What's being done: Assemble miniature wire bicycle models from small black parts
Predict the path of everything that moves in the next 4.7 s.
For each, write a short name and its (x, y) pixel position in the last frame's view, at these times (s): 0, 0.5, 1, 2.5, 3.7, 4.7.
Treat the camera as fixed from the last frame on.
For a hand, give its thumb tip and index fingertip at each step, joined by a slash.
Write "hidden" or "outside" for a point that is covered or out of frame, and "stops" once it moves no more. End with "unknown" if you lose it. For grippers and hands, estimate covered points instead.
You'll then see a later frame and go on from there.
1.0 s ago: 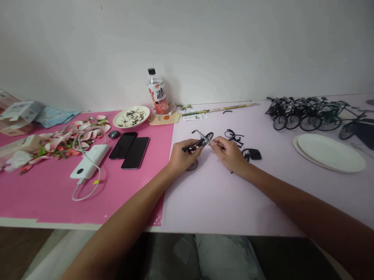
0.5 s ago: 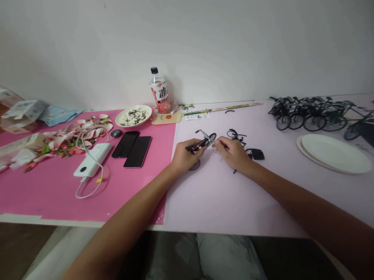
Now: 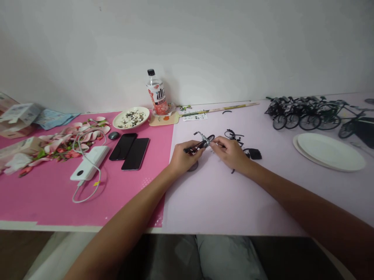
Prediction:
partly assembled miniature black bicycle: (200, 145) (203, 145) (217, 150) (213, 154) (213, 158) (212, 159)
small black screwdriver: (220, 145) (222, 145) (233, 142) hidden hidden hidden
left hand: (204, 149)/(203, 147) (208, 151)/(208, 146) (207, 153)/(213, 146) (208, 147)/(206, 142) stops
right hand: (211, 145)/(213, 149) (213, 142)/(214, 146) (217, 134)/(220, 143) (210, 142)/(211, 149) (209, 144)/(209, 150) (209, 147)/(210, 149)

